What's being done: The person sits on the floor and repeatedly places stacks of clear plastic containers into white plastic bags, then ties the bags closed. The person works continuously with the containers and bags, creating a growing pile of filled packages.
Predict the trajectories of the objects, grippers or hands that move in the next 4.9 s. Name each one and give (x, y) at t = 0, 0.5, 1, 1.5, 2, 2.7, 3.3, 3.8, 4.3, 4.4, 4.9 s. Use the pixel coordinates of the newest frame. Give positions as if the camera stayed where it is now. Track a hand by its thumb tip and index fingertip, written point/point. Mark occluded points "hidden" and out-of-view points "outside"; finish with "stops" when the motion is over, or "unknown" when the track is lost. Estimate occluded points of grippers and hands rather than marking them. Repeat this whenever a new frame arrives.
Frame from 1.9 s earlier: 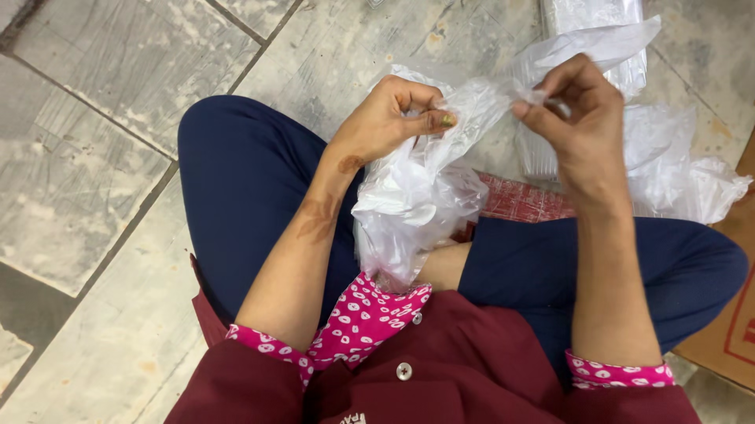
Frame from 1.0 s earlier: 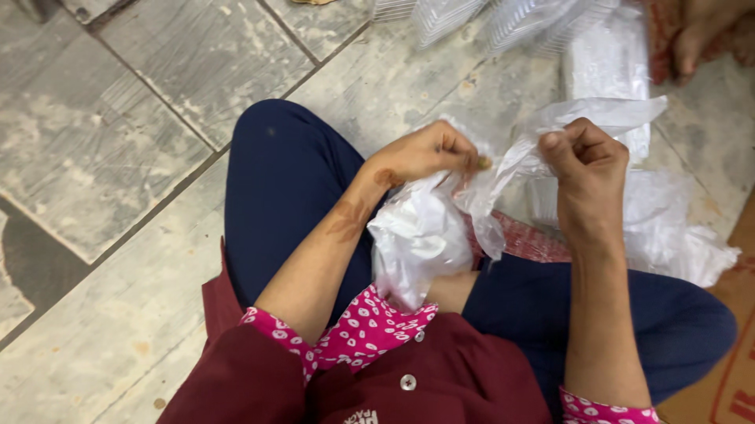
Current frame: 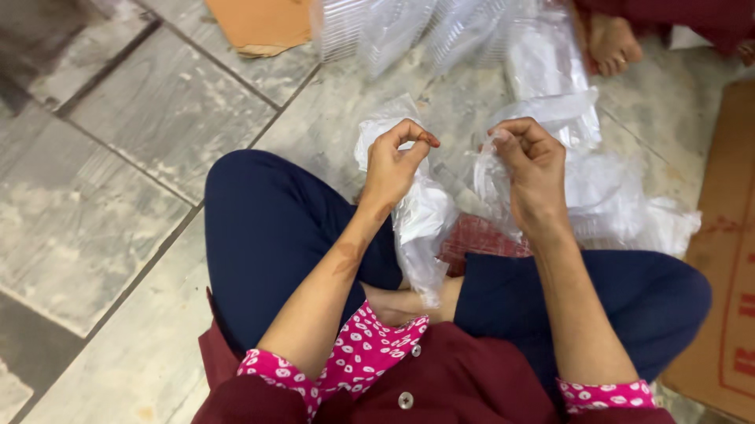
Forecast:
bunch of white plastic bags: (421, 230) (425, 245) (408, 238) (415, 251) (416, 296) (421, 289) (421, 281) (411, 243) (412, 196) (396, 204) (380, 211)
translucent plastic bag: (493, 183) (476, 230) (458, 264) (449, 275) (487, 204) (491, 218) (480, 207) (468, 158) (451, 133) (452, 137) (430, 167)
stack of clear plastic containers: (462, 31) (462, 31) (462, 31) (462, 31) (462, 31) (460, 44) (422, 116) stops
left hand: (422, 149)/(428, 147) (456, 183)/(452, 180) (400, 162)/(400, 174) (429, 152)/(433, 145) (424, 207)/(442, 190) (465, 192)/(467, 188) (456, 185)/(461, 187) (415, 141)/(421, 144) (398, 103)/(404, 108) (400, 102)/(405, 101) (387, 114)/(390, 111)
right hand: (495, 132)/(492, 138) (482, 140)/(481, 162) (446, 157)/(445, 157) (461, 140)/(452, 159) (554, 136)/(548, 142) (479, 51)/(468, 9) (470, 112)/(460, 107) (481, 110)/(481, 107) (475, 82)/(472, 78) (473, 75)/(473, 78) (460, 109)/(447, 129)

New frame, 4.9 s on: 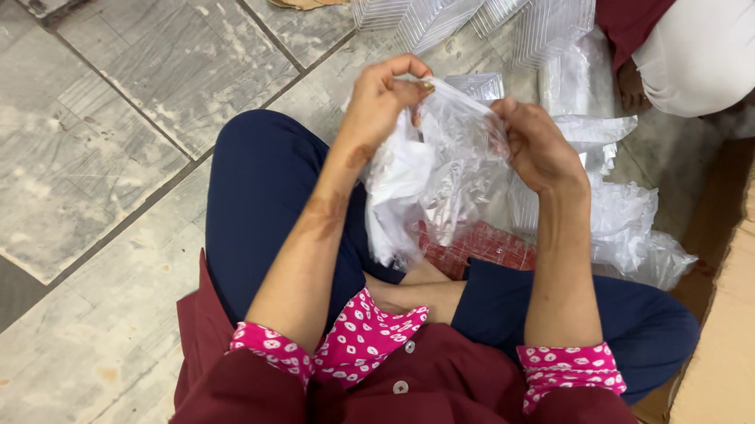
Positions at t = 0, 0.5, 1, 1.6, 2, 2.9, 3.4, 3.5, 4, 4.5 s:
bunch of white plastic bags: (398, 188) (428, 180) (427, 175) (420, 179) (424, 172) (422, 178) (419, 181) (421, 182) (413, 186) (425, 212)
translucent plastic bag: (460, 153) (493, 114) (493, 107) (507, 70) (503, 68) (472, 72) (462, 84) (460, 85) (448, 106) (460, 127)
stack of clear plastic containers: (470, 94) (470, 94) (470, 94) (470, 94) (470, 94) (470, 94) (453, 106) (454, 104) (446, 113) (461, 127)
left hand: (428, 86)/(432, 83) (442, 82)/(444, 95) (431, 78)/(435, 89) (425, 80)/(422, 94) (428, 76)/(424, 82) (417, 88)/(413, 89) (406, 98)/(402, 101) (401, 101)/(397, 102) (389, 112)/(384, 105) (429, 160)/(431, 118)
right hand: (508, 98)/(488, 117) (518, 78)/(510, 73) (509, 73)/(502, 68) (523, 78)/(515, 72) (510, 98)/(512, 76) (504, 100)/(502, 104) (477, 115)/(471, 115) (476, 116)/(468, 113) (458, 126)/(460, 124) (494, 115)/(469, 94)

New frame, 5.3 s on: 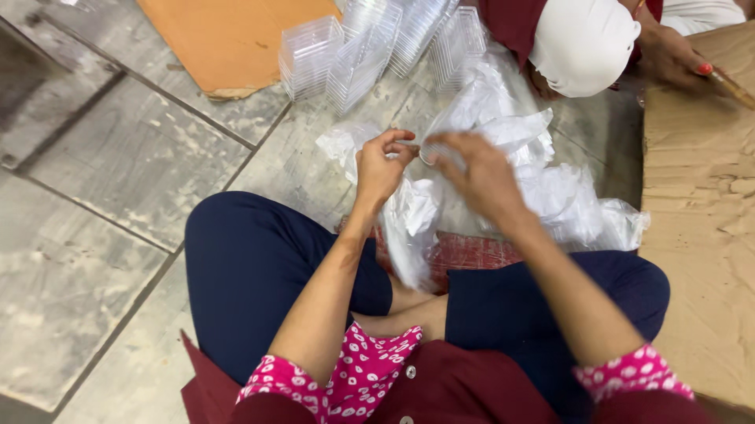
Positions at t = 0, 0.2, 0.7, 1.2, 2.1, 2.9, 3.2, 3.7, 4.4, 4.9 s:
bunch of white plastic bags: (409, 224) (405, 246) (414, 247) (403, 247) (397, 254) (424, 250) (423, 246) (425, 234) (421, 252) (357, 233)
translucent plastic bag: hidden hidden hidden hidden hidden hidden (460, 180) (454, 181) (449, 190) (478, 145)
left hand: (412, 153)/(411, 140) (402, 154)/(406, 148) (368, 134)/(383, 137) (384, 173)/(381, 152) (383, 186)/(379, 177) (426, 180)/(428, 168) (387, 170)/(393, 138) (366, 175)/(367, 132) (401, 194)/(410, 162) (312, 178)/(315, 163)
right hand: (436, 162)/(432, 143) (403, 211)/(407, 195) (400, 228)/(403, 186) (393, 212)/(403, 178) outside (484, 174)/(486, 149) (482, 178)/(474, 169) (456, 193)/(460, 171) (451, 190)/(460, 188) (557, 126)/(563, 149)

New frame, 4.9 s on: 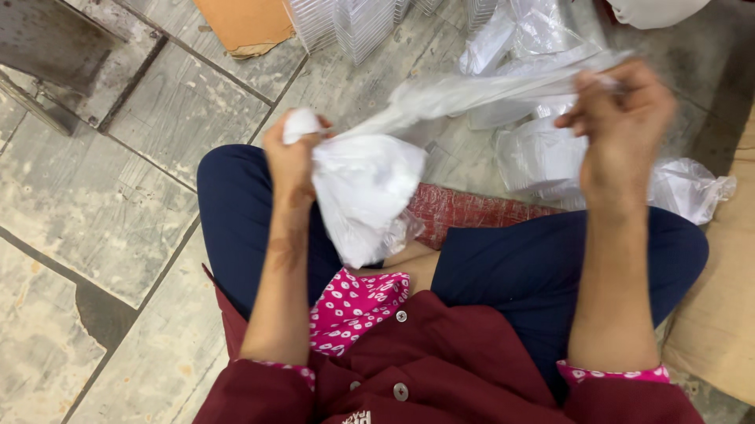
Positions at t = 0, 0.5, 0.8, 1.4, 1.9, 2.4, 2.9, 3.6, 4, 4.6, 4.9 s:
bunch of white plastic bags: (363, 188) (392, 237) (383, 234) (380, 246) (388, 245) (387, 234) (398, 236) (434, 240) (402, 266) (410, 252) (409, 254)
translucent plastic bag: (484, 94) (401, 133) (422, 120) (439, 175) (406, 198) (397, 205) (362, 222) (358, 222) (446, 181) (492, 189) (498, 187)
stack of clear plastic containers: (366, 26) (366, 26) (366, 26) (366, 26) (366, 26) (366, 26) (366, 26) (366, 26) (366, 26) (355, 9) (356, 43)
left hand: (319, 134)/(321, 119) (380, 141)/(397, 135) (383, 154)/(390, 146) (386, 177)/(390, 178) (367, 178)/(392, 150) (371, 147)/(394, 141) (391, 143)/(394, 144) (416, 154)/(423, 139) (425, 176)/(436, 168) (437, 177)/(444, 172) (439, 173)/(447, 166)
right hand: (580, 65)/(585, 95) (403, 187)/(410, 171) (401, 216)/(388, 191) (455, 147)/(448, 124) (453, 154)/(448, 128) (466, 123)/(467, 151) (447, 146)/(448, 158) (444, 133)/(454, 148) (541, 86)/(526, 106) (385, 11)/outside (393, 40)/(374, 5)

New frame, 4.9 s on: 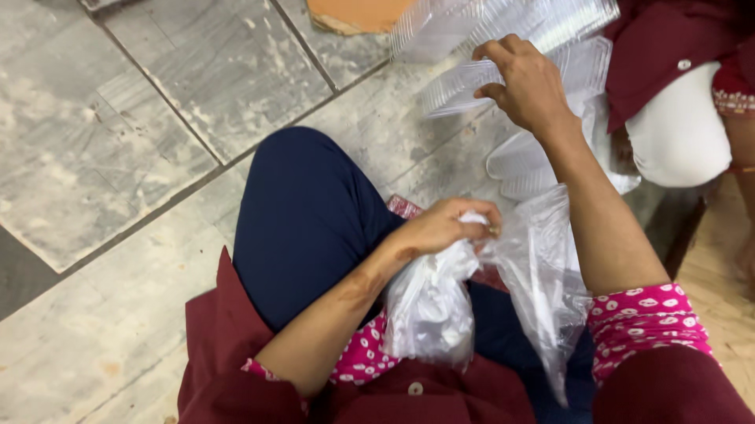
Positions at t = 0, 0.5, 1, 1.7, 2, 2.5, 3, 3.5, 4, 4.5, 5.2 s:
bunch of white plastic bags: (431, 300) (429, 282) (413, 257) (424, 186) (423, 189) (418, 185) (413, 187) (405, 194) (397, 191) (398, 203) (401, 219)
translucent plastic bag: (540, 271) (515, 236) (507, 283) (508, 145) (493, 138) (484, 131) (483, 113) (473, 129) (472, 128) (462, 133) (477, 168)
stack of clear plastic containers: (464, 88) (470, 134) (470, 134) (470, 134) (470, 134) (470, 134) (470, 135) (464, 140) (464, 138) (457, 140) (479, 172)
left hand: (487, 236)/(494, 233) (466, 195)/(470, 195) (460, 178)/(472, 165) (438, 96)/(441, 100) (427, 101)/(436, 103) (419, 109)/(415, 114) (421, 102)/(416, 103) (398, 120)/(387, 99) (408, 122)/(398, 126) (394, 136)/(383, 126) (414, 165)/(426, 150)
right hand: (477, 95)/(480, 58) (566, 148)/(514, 157) (497, 171)/(486, 179) (508, 87)/(503, 87) (494, 96)/(484, 98) (476, 106)/(475, 104) (481, 139)/(484, 126) (465, 140)/(469, 129) (468, 153)/(461, 141) (461, 151)/(457, 146) (449, 184)/(470, 167)

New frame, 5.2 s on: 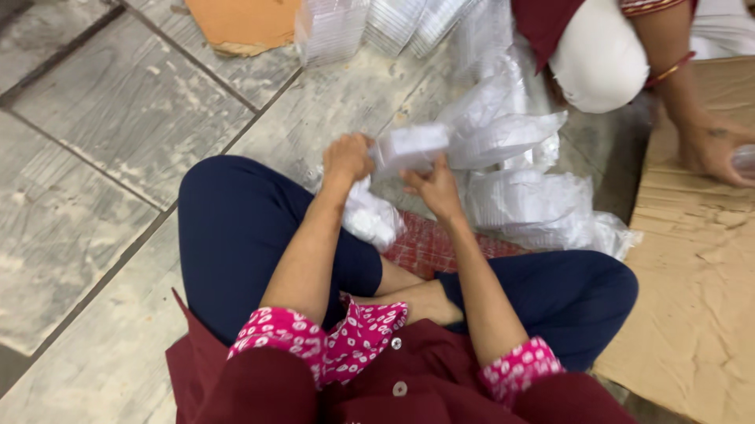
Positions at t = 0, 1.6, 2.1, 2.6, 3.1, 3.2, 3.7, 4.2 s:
bunch of white plastic bags: (368, 214) (395, 217) (398, 212) (421, 220) (391, 239) (392, 245) (374, 262) (343, 329)
translucent plastic bag: (413, 145) (473, 174) stops
stack of clear plastic containers: (410, 147) (467, 174) stops
white plastic bag: hidden hidden hidden hidden (401, 173) (408, 166) (404, 185) (406, 217)
left hand: (365, 159)/(373, 141) (380, 156)/(388, 147) (380, 149)/(388, 140) (387, 126)/(400, 115) (383, 180)/(386, 157) (377, 178)/(384, 162) (316, 204)/(326, 178) (304, 245)/(309, 214)

